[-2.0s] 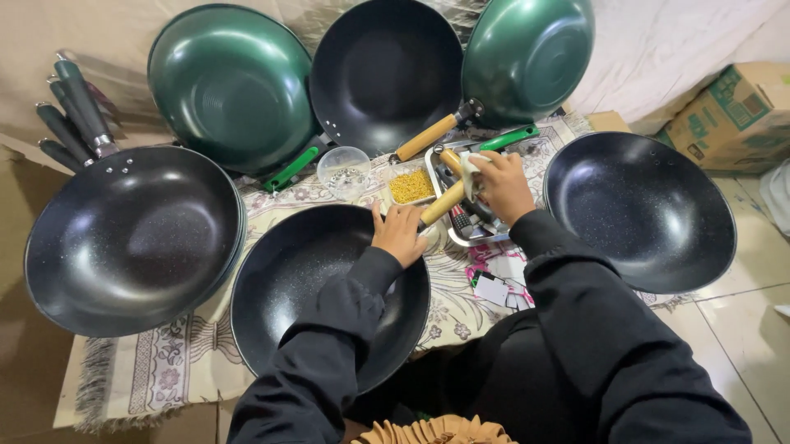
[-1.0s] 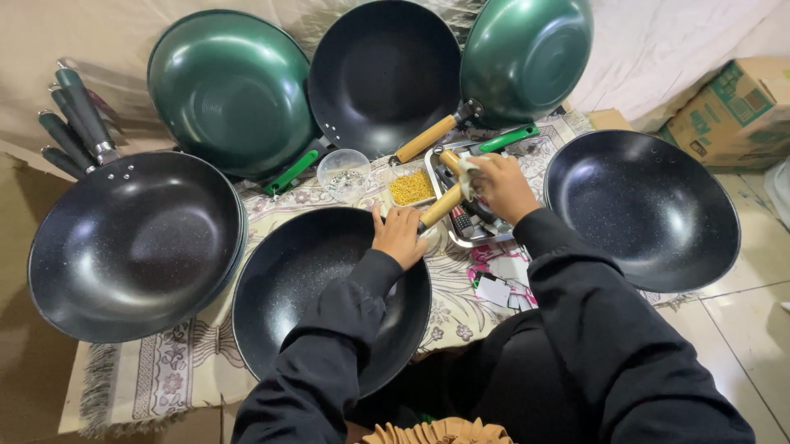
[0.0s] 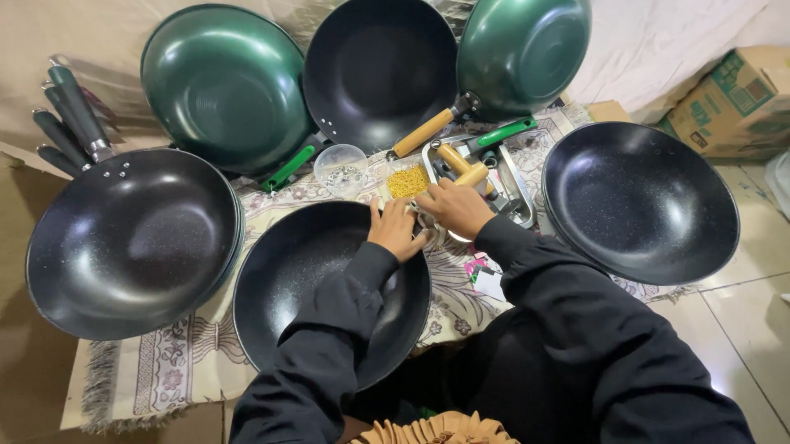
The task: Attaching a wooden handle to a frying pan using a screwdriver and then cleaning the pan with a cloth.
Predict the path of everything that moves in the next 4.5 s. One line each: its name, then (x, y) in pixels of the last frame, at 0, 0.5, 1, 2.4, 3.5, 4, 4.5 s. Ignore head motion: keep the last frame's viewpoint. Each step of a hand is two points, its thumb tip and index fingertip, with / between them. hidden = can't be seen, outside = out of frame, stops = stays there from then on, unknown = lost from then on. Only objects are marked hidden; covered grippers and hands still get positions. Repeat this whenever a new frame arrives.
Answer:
green wok with black interior and wooden handle: (331, 294) (358, 271) stops
off-white cleaning cloth: (422, 212) (449, 198) (430, 203) (407, 227) (344, 180) (415, 213) (346, 184)
left hand: (430, 232)/(416, 209) (404, 223)/(392, 184) (405, 225)/(393, 182) (403, 236)/(396, 236) (346, 193)/(355, 164) (427, 243)/(440, 206) (351, 211)/(370, 176)
right hand: (436, 206)/(427, 203) (459, 188)/(447, 182) (440, 217)/(426, 207) (455, 197)/(454, 193) (458, 200)/(457, 196) stops

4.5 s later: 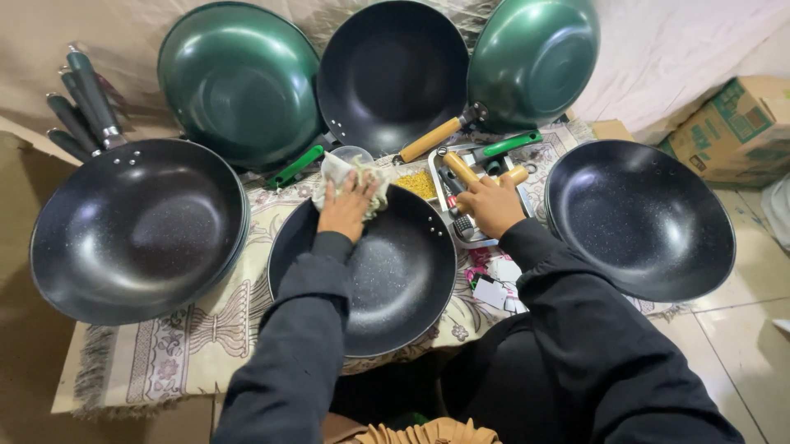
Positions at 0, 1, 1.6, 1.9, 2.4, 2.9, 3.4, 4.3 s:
off-white cleaning cloth: (353, 185) (392, 270) (362, 223) (367, 228) (424, 225) (402, 261) (319, 283) (365, 219)
left hand: (357, 212)/(378, 178) (400, 302)/(423, 269) (385, 241)/(380, 222) (387, 248)/(372, 217) (424, 247)/(429, 223) (393, 274)/(401, 262) (325, 280)/(320, 272) (375, 221)/(380, 217)

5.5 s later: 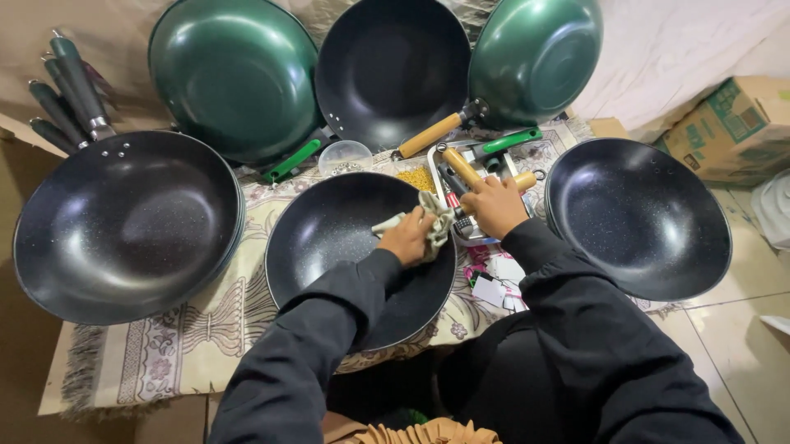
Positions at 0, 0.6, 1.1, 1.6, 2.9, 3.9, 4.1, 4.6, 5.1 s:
green wok with black interior and wooden handle: (360, 260) (363, 258) (360, 258) (361, 258) (364, 257) (365, 258) (366, 259) (359, 259) (383, 248)
off-white cleaning cloth: (427, 223) (317, 211) (337, 280) (384, 276) (487, 173) (504, 181) (510, 182) (530, 172) (592, 85)
left hand: (426, 234)/(434, 223) (317, 217)/(312, 207) (341, 267)/(337, 264) (391, 259)/(386, 256) (383, 286)/(379, 230) (381, 286)/(380, 230) (392, 282)/(384, 232) (445, 292)/(435, 262) (418, 258)/(408, 263)
right hand: (476, 215)/(468, 205) (476, 216)/(465, 205) (474, 212)/(460, 201) (401, 301)/(386, 253) (501, 174)/(490, 169) (523, 179)/(509, 172) (529, 186)/(515, 173) (544, 182)/(533, 160) (586, 104)/(592, 65)

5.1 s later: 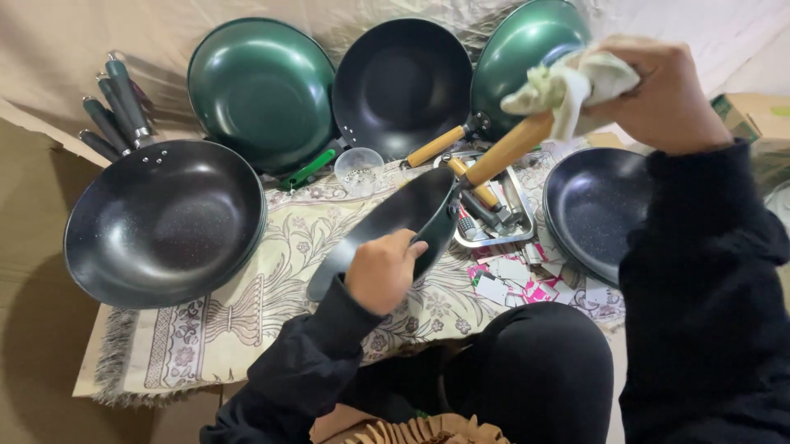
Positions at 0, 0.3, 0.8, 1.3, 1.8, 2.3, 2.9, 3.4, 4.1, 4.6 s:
green wok with black interior and wooden handle: (389, 234) (422, 232) (410, 229) (405, 227) (403, 217) (398, 221) (398, 220) (404, 219) (398, 210) (394, 214)
off-white cleaning cloth: (568, 89) (552, 44) (447, 111) (425, 168) (466, 138) (430, 159) (444, 155) (460, 139) (444, 148) (401, 172)
left hand: (421, 247)/(412, 252) (413, 218)/(410, 226) (403, 196)/(394, 198) (392, 190)/(381, 189) (381, 194)/(374, 192) (384, 197)/(376, 196) (379, 198)/(375, 200) (381, 203)/(375, 197) (366, 188)/(370, 170) (369, 181)/(378, 166)
right hand: (564, 105)/(566, 72) (551, 19)/(573, 5) (436, 145)/(442, 105) (423, 175)/(437, 171) (465, 140)/(463, 128) (419, 165)/(421, 143) (437, 154)/(437, 144) (456, 141)/(451, 132) (455, 161)/(451, 141) (410, 178)/(398, 169)

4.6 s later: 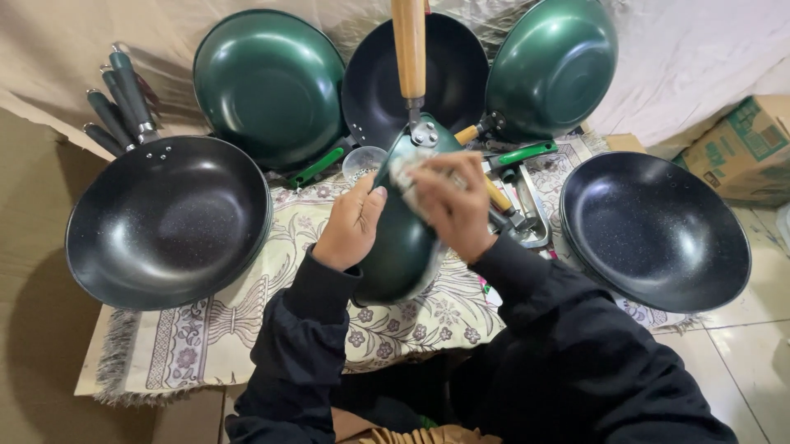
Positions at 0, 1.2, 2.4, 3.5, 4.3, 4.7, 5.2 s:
green wok with black interior and wooden handle: (405, 220) (399, 218) (387, 212) (402, 220) (402, 219) (392, 219) (394, 217)
off-white cleaning cloth: (413, 176) (452, 141) (441, 180) (451, 150) (423, 120) (438, 192) (426, 198)
left hand: (379, 184)/(389, 168) (366, 188)/(383, 207) (346, 184)/(353, 168) (371, 214)/(369, 190) (373, 220)/(381, 211) (373, 209)/(365, 190) (369, 206)/(351, 192)
right hand: (423, 183)/(410, 173) (467, 143)/(460, 131) (431, 200)/(436, 166) (454, 167)/(441, 151) (435, 129)/(421, 126) (427, 183)/(428, 203) (439, 193)/(424, 190)

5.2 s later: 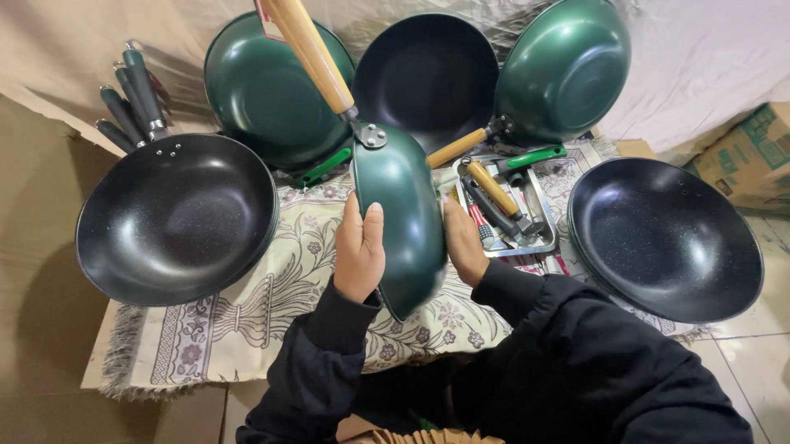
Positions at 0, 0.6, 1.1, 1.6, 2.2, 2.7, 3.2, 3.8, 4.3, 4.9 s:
green wok with black interior and wooden handle: (401, 220) (402, 221) (416, 225) (415, 225) (415, 239) (410, 230) (397, 225) (398, 218) (393, 212) (406, 224)
off-white cleaning cloth: (434, 201) (410, 214) (407, 209) (409, 220) (431, 137) hidden hidden (432, 261) (400, 288) (421, 131)
left hand: (377, 208)/(358, 193) (378, 211)/(364, 190) (394, 223)/(394, 191) (389, 228)/(392, 199) (387, 254)/(397, 229) (380, 247)/(395, 230) (370, 216)/(358, 196) (373, 196)/(353, 185) (363, 197)/(359, 180) (386, 217)/(375, 189)
right hand: (447, 196)/(431, 193) (411, 241)/(403, 214) (406, 236)/(393, 209) (417, 246)/(394, 221) (441, 146)/(428, 137) (442, 173)/(439, 180) (425, 210)/(412, 220) (432, 242)/(441, 211) (400, 318)/(387, 310) (437, 146)/(421, 132)

